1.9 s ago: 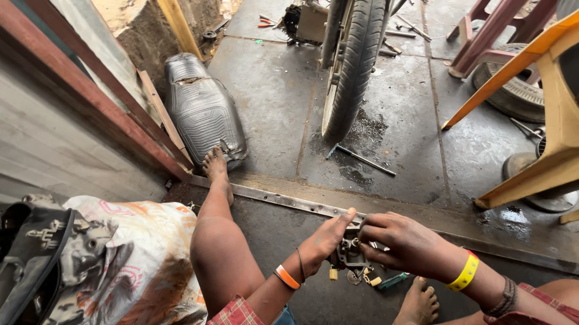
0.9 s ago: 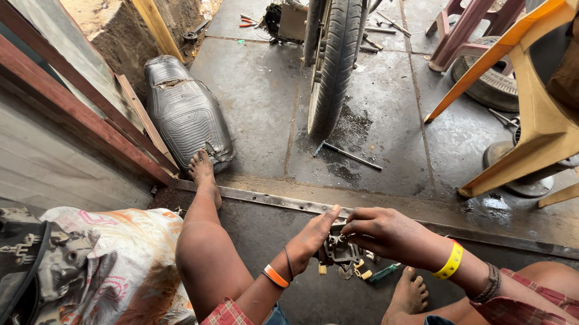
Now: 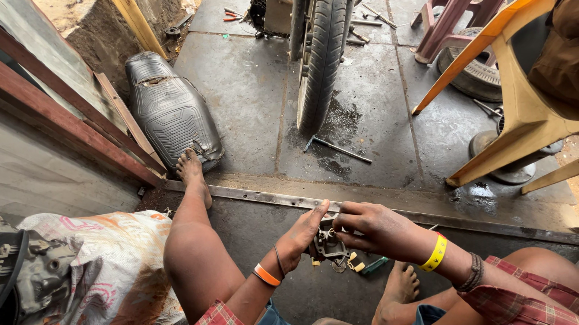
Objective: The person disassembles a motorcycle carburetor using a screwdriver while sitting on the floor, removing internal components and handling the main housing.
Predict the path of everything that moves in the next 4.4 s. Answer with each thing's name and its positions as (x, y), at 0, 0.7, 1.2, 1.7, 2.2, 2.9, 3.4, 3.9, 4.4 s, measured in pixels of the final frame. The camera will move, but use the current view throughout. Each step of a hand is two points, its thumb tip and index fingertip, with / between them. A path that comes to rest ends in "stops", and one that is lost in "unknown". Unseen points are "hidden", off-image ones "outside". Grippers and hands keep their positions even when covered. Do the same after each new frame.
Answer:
metal carburetor body: (329, 239) (326, 239) (325, 237) (324, 235) (324, 239) (319, 234) (320, 225) (306, 207) (292, 202)
left hand: (325, 200)/(340, 219) (320, 200)/(332, 214) (317, 200)/(323, 218) (312, 197)/(323, 220) (314, 199)/(322, 218) (314, 202)/(317, 216) (313, 203)/(308, 203) (277, 185)/(295, 187) (263, 176)/(284, 180)
right hand: (339, 243)/(337, 230) (339, 236)/(335, 228) (337, 240)/(342, 233) (337, 239)/(334, 228) (334, 241)/(335, 232) (335, 239)/(343, 230) (336, 232)/(344, 226) (375, 182)/(381, 182) (411, 220)/(413, 225)

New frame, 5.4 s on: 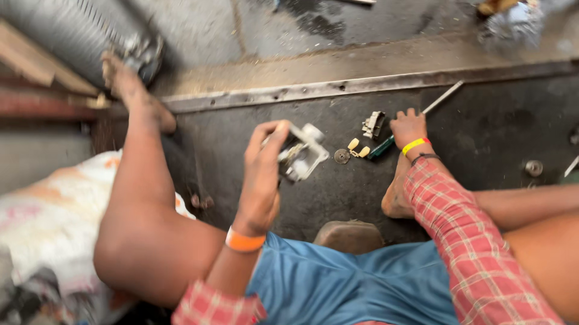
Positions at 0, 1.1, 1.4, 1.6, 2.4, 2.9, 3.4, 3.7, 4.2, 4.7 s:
metal carburetor body: (299, 153) (307, 147) (310, 145) (311, 144) (315, 153) stops
green screwdriver handle: (381, 148) (379, 150) (381, 151) (376, 145) (440, 227) (430, 227) (378, 74) (363, 30) (391, 43) (431, 8)
steel screwdriver shaft: (439, 100) (433, 104) (434, 104) (433, 104) (557, 149) (568, 135) (402, 166) (395, 67) (398, 80) (403, 114)
left hand: (279, 132)/(291, 128) (296, 131)/(292, 137) (292, 122)/(291, 130) (289, 120)/(288, 133) (468, 267)/(442, 181) (417, 232)/(404, 193) (345, 205)/(360, 155) (342, 161)/(337, 103) (322, 143)/(310, 124) (334, 114)/(315, 97)
right hand: (398, 130)/(396, 128) (394, 129)/(394, 129) (397, 131)/(396, 130) (398, 128)/(392, 126) (446, 203)/(422, 191) (431, 203)/(422, 190) (457, 149)/(452, 147) (416, 92)/(413, 95) (398, 98)/(396, 105) (394, 143)/(392, 155)

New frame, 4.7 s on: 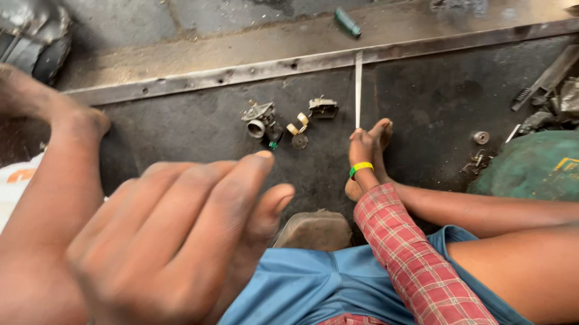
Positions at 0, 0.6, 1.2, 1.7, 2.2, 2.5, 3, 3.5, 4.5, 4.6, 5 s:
green screwdriver handle: (347, 23) (347, 23) (347, 23) outside (384, 6) (375, 139) (392, 255) (326, 188) (339, 170) (343, 173) (339, 162)
steel screwdriver shaft: (358, 92) outside outside outside outside (360, 124) (304, 182) (496, 141) (429, 107) (390, 132) (238, 127)
left hand: (277, 170)/(251, 151) (162, 72)/(144, 67) (42, 16)/(21, 17) (29, 27)/(8, 25) (67, 34)/(44, 30) (350, 221)/(347, 206) (369, 271)/(375, 262) (326, 203)/(327, 182) (363, 184)/(353, 155) (359, 175)/(353, 155) (242, 124)/(276, 119)
right hand: (351, 123)/(350, 134) outside (385, 15)/(390, 11) outside (390, 14)/(403, 7) (392, 139)/(404, 142) (390, 219)/(387, 244) (459, 162)/(454, 140) (360, 175)/(359, 159) (361, 171)/(357, 148) (356, 181)/(334, 159)

